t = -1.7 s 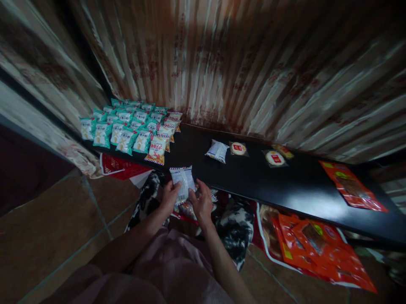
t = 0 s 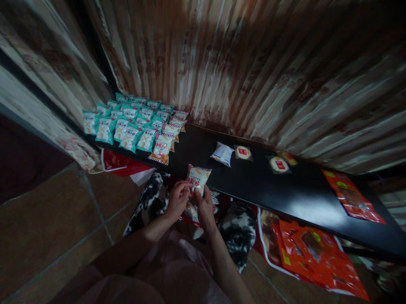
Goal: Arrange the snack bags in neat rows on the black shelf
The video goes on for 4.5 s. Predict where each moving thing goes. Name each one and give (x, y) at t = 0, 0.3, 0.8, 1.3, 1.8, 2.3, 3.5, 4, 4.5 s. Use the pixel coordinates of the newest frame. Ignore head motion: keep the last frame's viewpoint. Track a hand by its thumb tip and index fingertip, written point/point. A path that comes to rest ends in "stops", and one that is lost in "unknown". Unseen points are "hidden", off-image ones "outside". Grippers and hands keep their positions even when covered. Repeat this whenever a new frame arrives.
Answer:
white and orange snack bag with striped edges: (197, 182) (198, 184) (194, 187) (191, 181) (195, 175) (192, 165) (195, 148) (195, 139) (198, 131)
left hand: (188, 189)/(193, 187) (185, 188)/(189, 184) (191, 182)/(192, 183) (192, 179)/(190, 180) (192, 178)/(189, 175) (188, 169)/(184, 165) (185, 156)/(183, 148) (187, 149)/(187, 141) (192, 138)/(192, 133)
right hand: (197, 188)/(199, 181) (199, 190)/(198, 183) (198, 190)/(194, 183) (195, 188)/(195, 182) (197, 182)/(198, 178) (194, 173)/(195, 167) (195, 157)/(200, 151) (196, 147)/(199, 146) (199, 139)/(202, 136)

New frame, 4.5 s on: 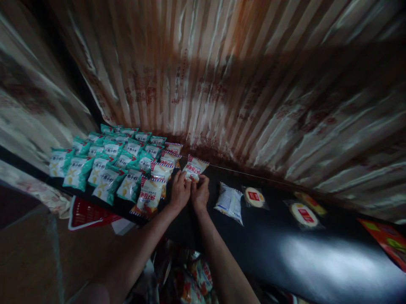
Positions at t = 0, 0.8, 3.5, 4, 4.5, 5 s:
white and orange snack bag with striped edges: (193, 171) (187, 165) (186, 170) stops
right hand: (195, 182)/(199, 177) (191, 177)/(193, 169) unknown

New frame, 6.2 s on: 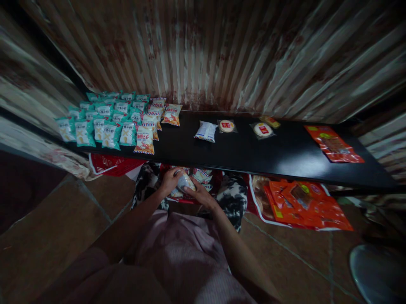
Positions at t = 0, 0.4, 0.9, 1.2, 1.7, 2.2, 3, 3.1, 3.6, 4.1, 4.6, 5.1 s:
white and orange snack bag with striped edges: (185, 183) (183, 182) (188, 177) (189, 177) (187, 175) (188, 176) (179, 187) (179, 186) (176, 181) (176, 178) (179, 178) (180, 176)
left hand: (181, 171)/(184, 172) (182, 166)/(179, 171) (182, 167)/(181, 172) (181, 166)/(180, 169) (177, 164)/(177, 169) (175, 179)/(176, 176) (182, 182)/(183, 179) (181, 181)/(181, 179) (177, 176)/(176, 175) (174, 173)/(176, 171) (179, 176)/(178, 171) (180, 172)/(179, 170)
right hand: (184, 187)/(185, 177) (188, 186)/(188, 179) (199, 179)/(196, 179) (199, 178)/(195, 180) (192, 182)/(192, 180) (199, 176)/(200, 174) (187, 177)/(190, 171) (186, 175)/(189, 171) (181, 180)/(181, 176) (180, 184)/(179, 178) (185, 183)/(187, 176) (187, 186)/(190, 177)

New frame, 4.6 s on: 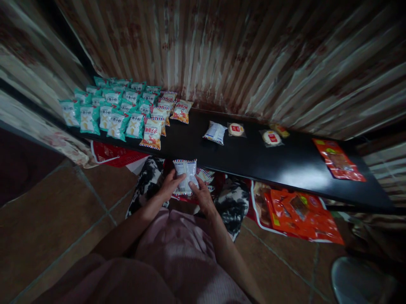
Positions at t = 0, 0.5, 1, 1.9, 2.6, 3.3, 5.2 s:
left hand: (186, 175)/(184, 170) (187, 172)/(184, 169) (186, 169)/(185, 169) (190, 175)/(188, 171) (180, 168)/(180, 168) (176, 169)/(174, 169) (181, 179)/(181, 174)
right hand: (190, 183)/(192, 175) (192, 186)/(195, 177) (195, 189)/(195, 179) (196, 174)/(194, 172) (188, 179)/(186, 176) (185, 180)/(190, 171) (193, 190)/(187, 185)

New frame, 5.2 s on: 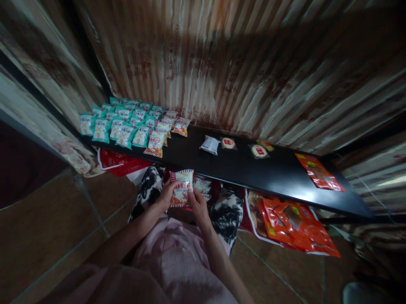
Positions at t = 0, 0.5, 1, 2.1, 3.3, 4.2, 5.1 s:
white and orange snack bag with striped edges: (181, 187) (188, 181) (185, 169) (185, 139) (182, 128) stops
left hand: (180, 181)/(180, 178) (185, 181)/(184, 179) (180, 170)/(179, 168) (178, 148)/(178, 141) (179, 138)/(179, 133) stops
right hand: (191, 190)/(185, 189) (195, 185)/(191, 183) (184, 177)/(184, 175) (185, 144)/(186, 145) (183, 134)/(184, 135) (184, 127)/(186, 131) (183, 127)/(188, 127)

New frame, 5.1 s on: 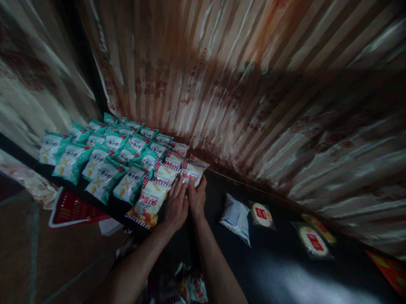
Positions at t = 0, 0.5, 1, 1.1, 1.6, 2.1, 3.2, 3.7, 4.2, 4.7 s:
white and orange snack bag with striped edges: (191, 176) (191, 175) (190, 178) (190, 179) (188, 184) stops
white snack bag with striped edges: hidden hidden hidden hidden hidden hidden (180, 302) outside outside outside
left hand: (184, 197)/(187, 182) (183, 198)/(188, 183) (182, 200)/(189, 189) (183, 203)/(190, 195) (187, 241)/(193, 234) (173, 299)/(181, 286) outside/(183, 300) outside/(179, 294) outside outside
right hand: (194, 178)/(201, 175) (195, 178)/(205, 174) (194, 188)/(203, 182) (194, 194)/(202, 187) (193, 232)/(187, 221) (180, 292)/(170, 272) (191, 303)/(184, 289) outside unknown

